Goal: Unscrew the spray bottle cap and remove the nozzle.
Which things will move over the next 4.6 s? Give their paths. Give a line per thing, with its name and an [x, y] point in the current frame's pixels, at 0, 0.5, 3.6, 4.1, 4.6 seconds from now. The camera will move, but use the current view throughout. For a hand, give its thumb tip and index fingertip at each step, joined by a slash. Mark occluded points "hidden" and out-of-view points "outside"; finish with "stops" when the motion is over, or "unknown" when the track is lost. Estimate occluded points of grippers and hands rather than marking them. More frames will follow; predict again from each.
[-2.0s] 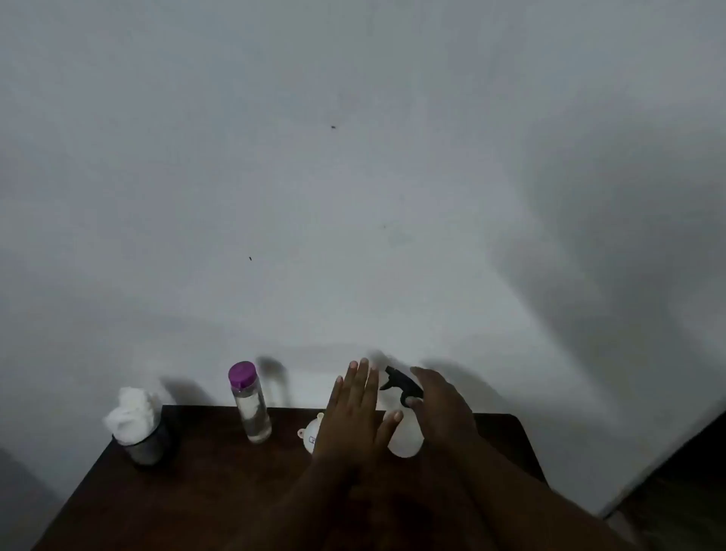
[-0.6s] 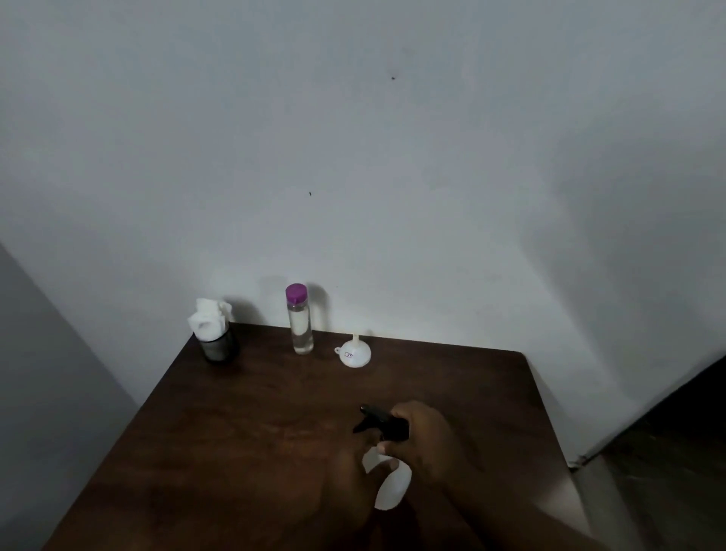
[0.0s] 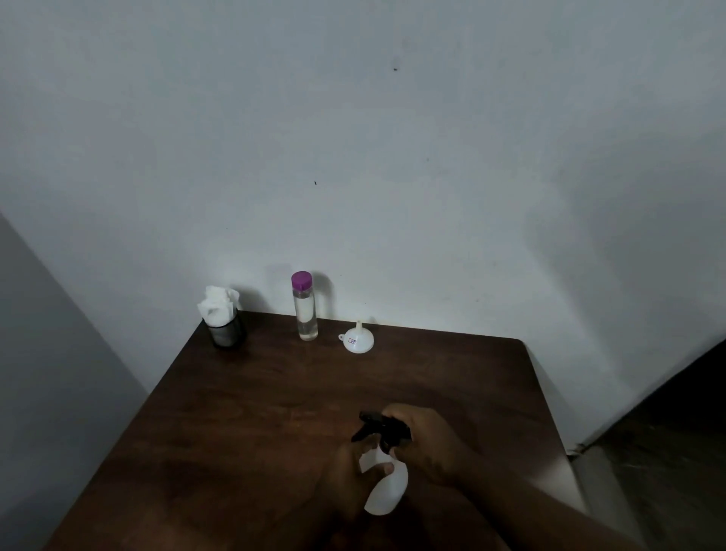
black spray nozzle with tube: [386, 428] [380, 436] [385, 425] [387, 419] [395, 403]
left hand: [406, 469]/[400, 447] [388, 469]/[378, 445] [399, 462]/[392, 450] [342, 422]/[341, 420] [400, 465]/[390, 425]
right hand: [389, 446]/[382, 434] [383, 453]/[372, 430] [389, 453]/[382, 424] [391, 443]/[387, 417] [397, 425]/[396, 399]

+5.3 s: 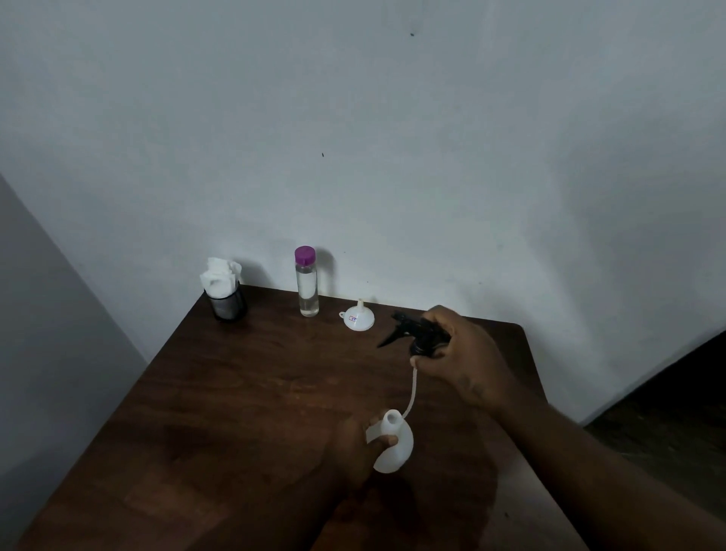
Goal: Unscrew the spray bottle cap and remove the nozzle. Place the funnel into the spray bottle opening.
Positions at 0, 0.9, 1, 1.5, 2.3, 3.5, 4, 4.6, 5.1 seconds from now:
white translucent spray bottle: [391, 444] [389, 446] [386, 446] [364, 451] [361, 452] stops
black spray nozzle with tube: [421, 333] [465, 298] [468, 297] [453, 376] [434, 416] [425, 420] stops
white plastic funnel: [358, 317] [358, 317] [358, 317] [358, 317] [358, 317] [358, 312] [355, 317] [354, 343] [367, 382]
left hand: [400, 439]/[388, 425] [395, 439]/[383, 418] [392, 438]/[379, 417] [373, 444]/[351, 418] [369, 455]/[357, 449] [350, 338]/[347, 327] [340, 338]/[337, 328] [342, 340]/[338, 321] [348, 377]/[347, 369]
right hand: [412, 363]/[419, 334] [461, 336]/[464, 303] [464, 336]/[465, 300] [468, 408]/[457, 376] [447, 444]/[442, 423] [364, 324]/[369, 315] [359, 306]/[361, 305] [365, 323]/[367, 325] [379, 359]/[381, 363]

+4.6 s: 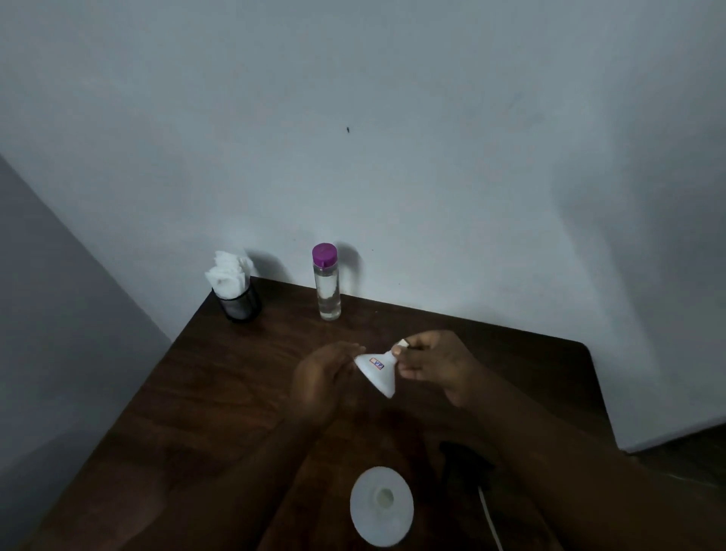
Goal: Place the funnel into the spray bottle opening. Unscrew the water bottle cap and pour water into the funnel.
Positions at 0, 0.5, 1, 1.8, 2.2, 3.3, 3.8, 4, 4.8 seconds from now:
white plastic funnel: [380, 370] [395, 442] [389, 480] [391, 486] [389, 487] [383, 475] stops
clear water bottle: [328, 289] [328, 289] [328, 289] [328, 289] [328, 289] [328, 289] [328, 289] [328, 289] [327, 314]
purple bottle cap: [324, 255] [324, 255] [324, 255] [324, 255] [324, 255] [324, 255] [324, 255] [324, 254] [333, 282]
left hand: [365, 372]/[360, 347] [368, 441]/[368, 430] [357, 466]/[359, 470] [350, 470]/[362, 478] [349, 475]/[360, 480] [321, 387]/[321, 402] [317, 311]/[307, 300] [326, 294]/[313, 276] [339, 305]/[333, 295]
right hand: [394, 352]/[396, 352] [410, 412]/[412, 416] [421, 485]/[415, 475] [424, 491]/[413, 488] [420, 496]/[410, 493] [425, 384]/[415, 392] [334, 301]/[342, 297] [325, 279]/[343, 264] [310, 292]/[334, 282]

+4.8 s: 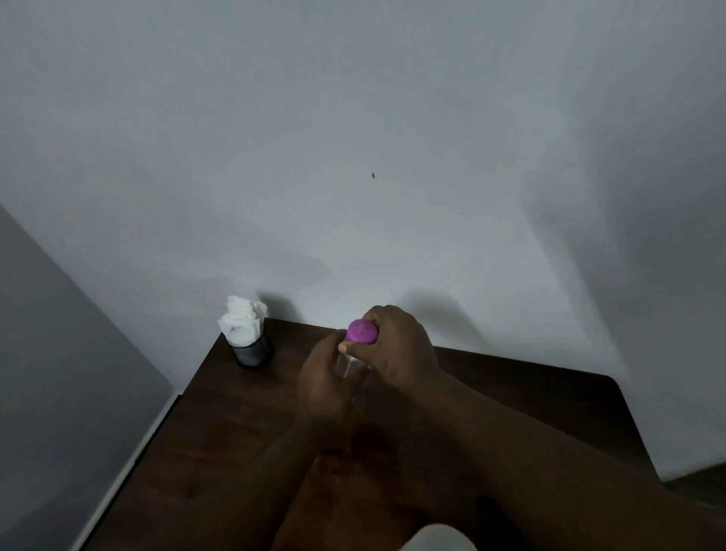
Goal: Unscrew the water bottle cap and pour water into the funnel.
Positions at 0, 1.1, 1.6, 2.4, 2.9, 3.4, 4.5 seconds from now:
clear water bottle: [351, 361] [603, 540] outside outside outside outside outside
purple bottle cap: [362, 332] [725, 521] outside outside outside outside outside
left hand: [370, 358]/[361, 346] outside/[670, 530] outside outside outside outside outside
right hand: [340, 347]/[363, 332] outside/[679, 482] outside outside outside outside outside

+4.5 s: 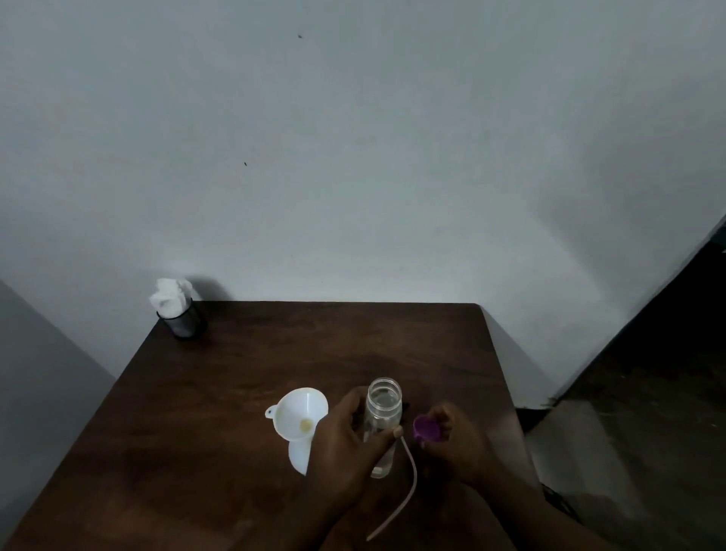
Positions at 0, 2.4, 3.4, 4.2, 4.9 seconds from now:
clear water bottle: [381, 429] [355, 411] [353, 412] [362, 413] [366, 410]
purple bottle cap: [427, 428] [261, 413] stops
left hand: [398, 428]/[387, 396] [322, 469]/[327, 467] [270, 413]/[271, 411] stops
right hand: [420, 452]/[426, 426] [353, 436]/[357, 398] [353, 437]/[360, 383] [374, 450]/[364, 389] [382, 453]/[367, 388]

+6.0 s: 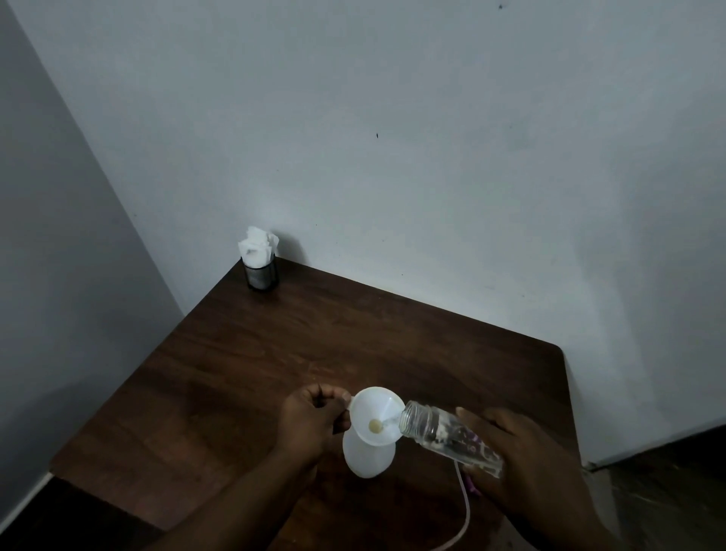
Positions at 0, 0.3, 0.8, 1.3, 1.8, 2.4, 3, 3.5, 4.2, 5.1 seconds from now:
clear water bottle: [454, 439] [454, 437] [454, 437] [456, 435] [455, 433] [456, 432] [457, 428] [456, 426] [458, 426] [472, 451]
left hand: [343, 402]/[347, 402] [343, 402]/[347, 401] [343, 401]/[347, 401] [343, 399]/[347, 400] [342, 402]/[346, 401] [343, 400]/[347, 402] [343, 401]/[347, 401] [343, 400]/[345, 401] [342, 402]/[346, 402] [473, 475]/[459, 431]
right hand: [470, 499]/[458, 418] [469, 497]/[458, 419] [468, 492]/[458, 417] [470, 490]/[459, 416] [467, 483]/[457, 414] [467, 475]/[457, 407] [468, 485]/[458, 412] [469, 484]/[458, 410] [472, 478]/[458, 410] [458, 480]/[474, 427]

